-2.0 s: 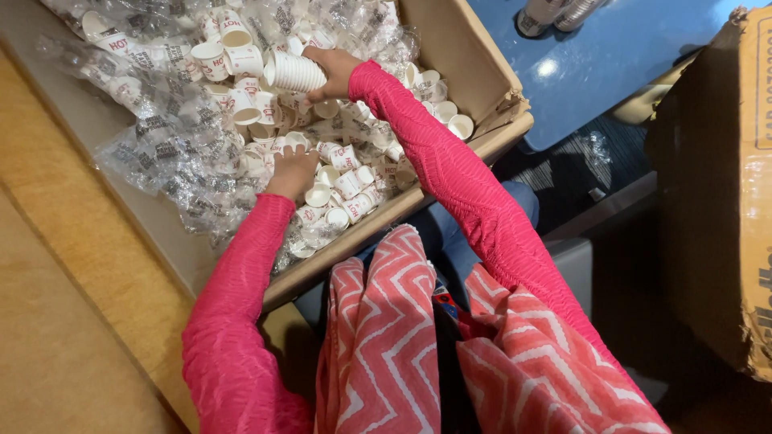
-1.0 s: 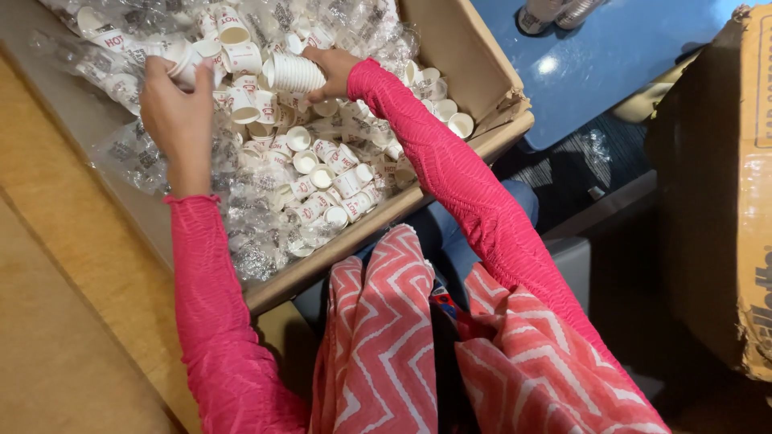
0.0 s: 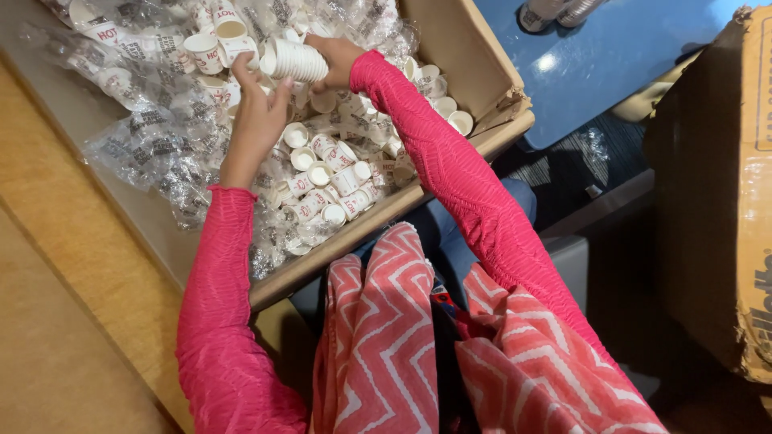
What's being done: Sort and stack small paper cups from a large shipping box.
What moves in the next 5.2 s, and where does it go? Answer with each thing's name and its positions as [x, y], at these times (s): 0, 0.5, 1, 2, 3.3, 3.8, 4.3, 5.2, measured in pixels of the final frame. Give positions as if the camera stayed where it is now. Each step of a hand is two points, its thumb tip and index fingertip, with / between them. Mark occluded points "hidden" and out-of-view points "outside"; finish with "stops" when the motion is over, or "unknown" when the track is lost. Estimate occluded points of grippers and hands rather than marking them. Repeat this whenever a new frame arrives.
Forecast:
tall stack of white paper cups: [296, 60] [296, 65] [296, 66] [282, 38] [289, 48] [290, 57] [285, 60] [287, 43]
small white paper cup: hidden hidden hidden hidden hidden [325, 149] [205, 56] hidden
left hand: [295, 88]/[263, 63] [319, 170]/[328, 134] [318, 160]/[312, 130] [252, 74]/[249, 64] [269, 102]/[274, 94] [324, 150]/[321, 154] [193, 56]/[177, 40] [255, 67]/[235, 54]
right hand: [316, 95]/[306, 59] [317, 96]/[310, 59] [318, 98]/[312, 60] [298, 85]/[297, 42] [314, 85]/[302, 46] [314, 88]/[303, 49] [311, 90]/[298, 49] [310, 48]/outside

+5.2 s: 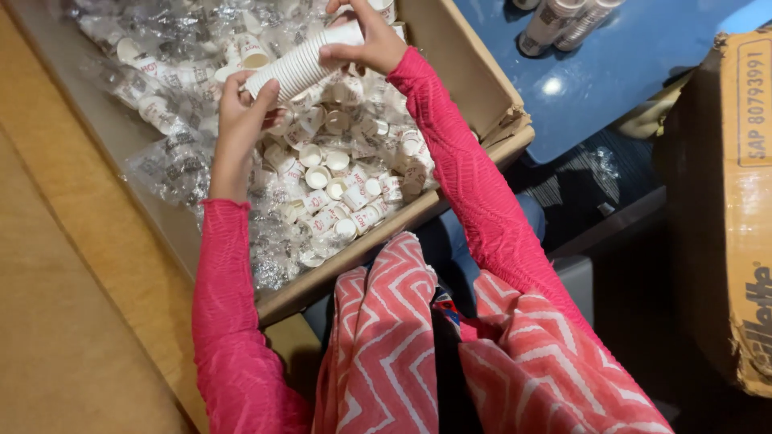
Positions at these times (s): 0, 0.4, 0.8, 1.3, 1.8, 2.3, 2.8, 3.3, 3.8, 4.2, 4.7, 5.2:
tall stack of white paper cups: [304, 64] [413, 67] [645, 49] [594, 50] [619, 48] [619, 48] [619, 48] [619, 48] [619, 48] [668, 14] [697, 118] outside
clear plastic sleeve: hidden hidden hidden hidden hidden [467, 82] [495, 169] [539, 146] [587, 29] [616, 21] [596, 125] [657, 82]
left hand: [274, 86]/[256, 74] [367, 109]/[361, 87] [370, 112]/[370, 89] [357, 127]/[353, 111] [415, 121]/[426, 96] [460, 76]/[448, 74] [532, 69]/[542, 76] [563, 75]/[562, 73] [552, 36]/[547, 29] [569, 18]/[563, 14] [629, 24]/[629, 23] [641, 35]/[659, 6]
right hand: [326, 67]/[327, 19] [385, 116]/[392, 60] [584, 66]/[635, 44] [549, 81]/[586, 61] [590, 121]/[633, 102] [535, 131]/[543, 114] [541, 109]/[537, 103] [617, 97]/[601, 108] [584, 55]/[583, 62] [600, 48]/[591, 50] [666, 33]/[661, 35] [766, 31]/outside

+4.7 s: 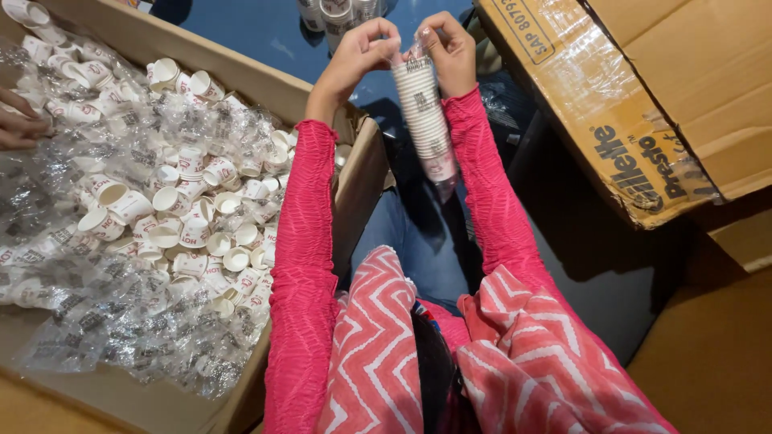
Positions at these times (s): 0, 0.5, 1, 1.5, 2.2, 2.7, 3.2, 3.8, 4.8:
tall stack of white paper cups: [423, 115] [443, 64] [421, 85] [413, 117] [405, 80] [402, 117] [397, 73] [434, 81] [418, 22]
clear plastic sleeve: [425, 117] [436, 69] [425, 83] [416, 116] [408, 81] [405, 117] [399, 72] [435, 80] [418, 22]
left hand: [393, 36]/[395, 34] [407, 39]/[408, 11] [433, 71]/[433, 18] [449, 63]/[442, 28] [424, 55]/[410, 46] [425, 70]/[424, 52] [392, 31]/[374, 46] [388, 34]/[402, 53] [401, 97]/[397, 90]
right hand: [423, 29]/[422, 31] [476, 1]/outside [425, 23]/[428, 20] [454, 8]/[451, 14] [436, 69]/[436, 61] [425, 61]/[427, 57] [450, 68]/[446, 66] [409, 101]/[427, 49] [397, 53]/[426, 30]

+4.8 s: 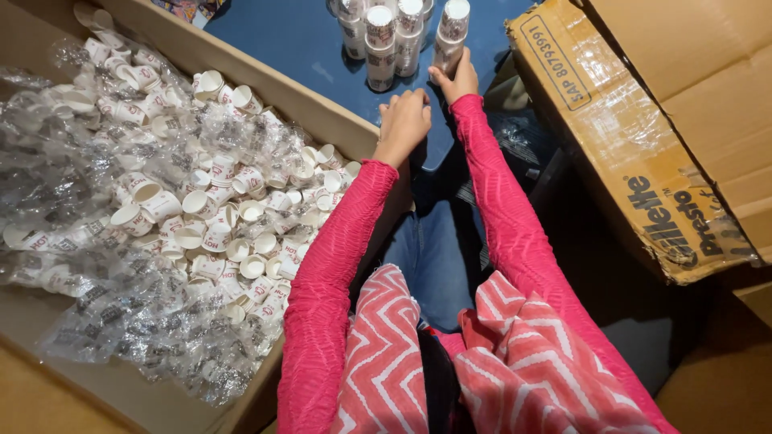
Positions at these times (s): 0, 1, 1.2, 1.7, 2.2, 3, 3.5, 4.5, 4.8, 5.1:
tall stack of white paper cups: [450, 40] [364, 60] stops
clear plastic sleeve: [450, 40] [364, 60] stops
short stack of white paper cups: hidden hidden hidden hidden [202, 190] [172, 210] [211, 189] [200, 233] [182, 222] [179, 205]
small white paper cup: hidden hidden hidden [246, 237] [228, 235] [161, 215] hidden hidden hidden hidden
small white paper cup: hidden hidden hidden hidden hidden hidden [214, 236] [186, 241] [175, 224] [167, 204]
left hand: [429, 109]/[425, 102] [219, 231]/[220, 228] [234, 255]/[234, 249] [252, 238]/[228, 233] [237, 238]/[217, 228] [168, 233]/[146, 230] [235, 251]/[217, 242] [209, 251]/[158, 234] [199, 225]/[135, 200] [176, 210]/[156, 192]
right hand: [427, 68]/[456, 47] [200, 191]/[194, 188] [216, 206]/[215, 204] [242, 202]/[231, 201] [225, 210]/[212, 209] [185, 228]/[169, 204] [250, 209]/[225, 194] [227, 236]/[192, 231] [211, 239]/[160, 221] [198, 231]/[152, 194]

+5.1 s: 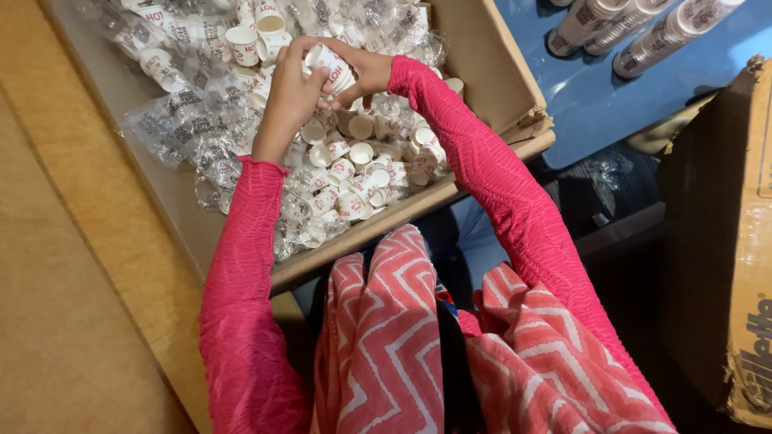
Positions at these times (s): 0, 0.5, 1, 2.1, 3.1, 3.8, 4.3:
short stack of white paper cups: [333, 71] [355, 68] [343, 97] [352, 70] [367, 86] [351, 84] [356, 73]
small white paper cup: hidden hidden hidden hidden [363, 149] [327, 78] hidden
left hand: [330, 75]/[319, 43] [340, 152]/[338, 134] [337, 73]/[324, 65] [346, 75]/[330, 42] [358, 154]/[353, 131] [335, 81]/[322, 63] [376, 148]/[379, 138]
right hand: [338, 109]/[313, 42] [352, 91]/[354, 53] [349, 122]/[336, 90] [346, 91]/[335, 72] [372, 110]/[368, 81] [364, 110]/[341, 73] [369, 101]/[356, 64]

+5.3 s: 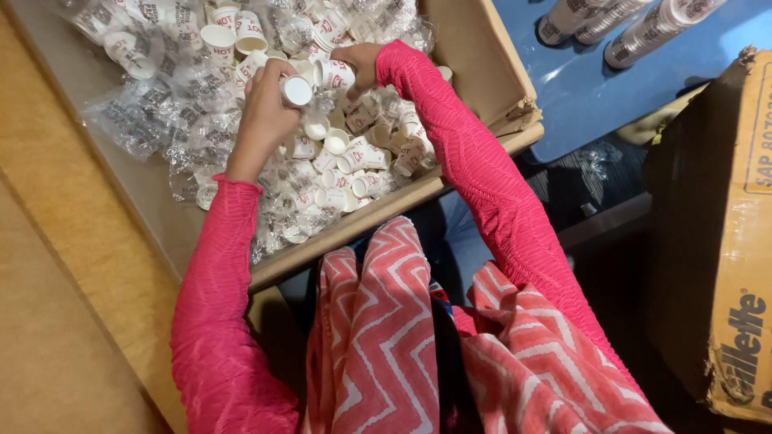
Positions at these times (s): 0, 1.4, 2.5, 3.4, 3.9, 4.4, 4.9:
short stack of white paper cups: [335, 75] [336, 42] [342, 50] [338, 53] [338, 35] [335, 57] [298, 66]
small white paper cup: hidden hidden [366, 138] [317, 47] hidden hidden hidden
small white paper cup: hidden hidden hidden hidden [281, 79] [308, 87] [266, 53]
left hand: [301, 104]/[288, 68] [362, 152]/[378, 141] [353, 138]/[358, 137] [336, 59]/[308, 19] [327, 92]/[324, 73] [316, 98]/[299, 67] [296, 90]/[260, 40]
right hand: [352, 103]/[336, 71] [340, 75]/[335, 39] [349, 82]/[344, 44] [350, 85]/[339, 51] [351, 64]/[350, 26] [355, 80]/[344, 41] [312, 105]/[291, 68]

